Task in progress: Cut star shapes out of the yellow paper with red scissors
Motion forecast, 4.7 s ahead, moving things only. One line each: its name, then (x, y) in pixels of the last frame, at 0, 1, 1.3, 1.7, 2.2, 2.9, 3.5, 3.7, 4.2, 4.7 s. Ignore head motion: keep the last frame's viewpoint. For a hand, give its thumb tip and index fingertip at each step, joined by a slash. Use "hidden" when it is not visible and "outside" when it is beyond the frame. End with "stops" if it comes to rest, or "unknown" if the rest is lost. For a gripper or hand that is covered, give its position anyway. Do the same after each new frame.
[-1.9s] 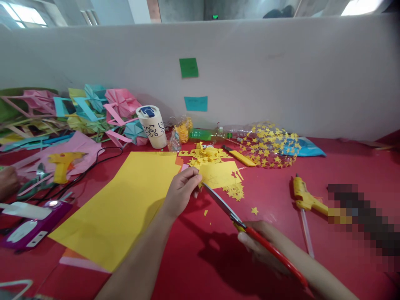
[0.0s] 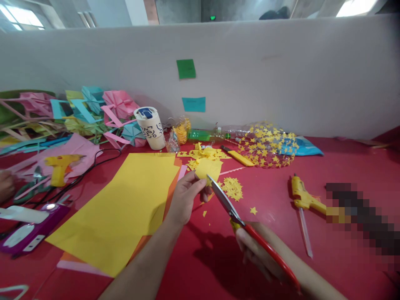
yellow paper piece with star cutouts: (209, 170) (215, 174) (221, 179) (222, 173) (229, 196) (226, 199) (225, 197) (225, 197) (236, 185) (220, 178)
left hand: (206, 180)/(208, 184) (201, 181)/(202, 188) (202, 185)/(199, 192) (210, 185)/(209, 186) (202, 178)/(203, 185) (201, 179)/(201, 186) (201, 179)/(201, 186) (201, 180)/(201, 186) (205, 180)/(205, 190) (207, 181)/(206, 191)
right hand: (232, 225)/(245, 249) (234, 236)/(250, 248) (234, 234)/(251, 249) (233, 230)/(250, 245) (233, 234)/(247, 245) (231, 232)/(243, 250) (232, 233)/(246, 250) (231, 234)/(245, 249) (233, 234)/(248, 248) (236, 228)/(244, 250)

